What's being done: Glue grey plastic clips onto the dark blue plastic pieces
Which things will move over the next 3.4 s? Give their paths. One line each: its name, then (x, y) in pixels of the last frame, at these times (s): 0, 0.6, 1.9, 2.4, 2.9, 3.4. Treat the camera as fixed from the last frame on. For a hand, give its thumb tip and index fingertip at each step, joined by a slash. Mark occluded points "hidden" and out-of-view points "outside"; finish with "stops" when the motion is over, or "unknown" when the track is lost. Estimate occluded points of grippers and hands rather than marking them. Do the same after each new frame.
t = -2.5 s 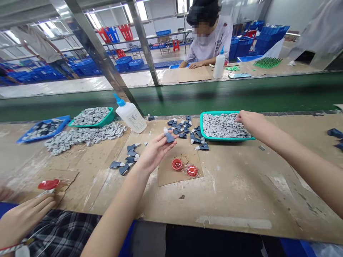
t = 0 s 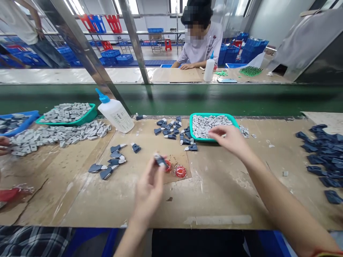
dark blue plastic piece with grey tip: hidden hidden (149, 174) (172, 178) (189, 182) (194, 179)
small grey plastic clip: hidden hidden (182, 173) (188, 172) (196, 181) (199, 180)
left hand: (163, 169)/(159, 153) (131, 140)/(132, 131) (154, 178)/(145, 175) (177, 182)/(168, 178) (190, 184)/(185, 181) (197, 183)/(191, 180)
right hand: (208, 136)/(207, 138) (210, 128)/(210, 128) (180, 171)/(185, 175) (188, 171)/(192, 174) (191, 178)/(200, 178) (199, 179)/(202, 178)

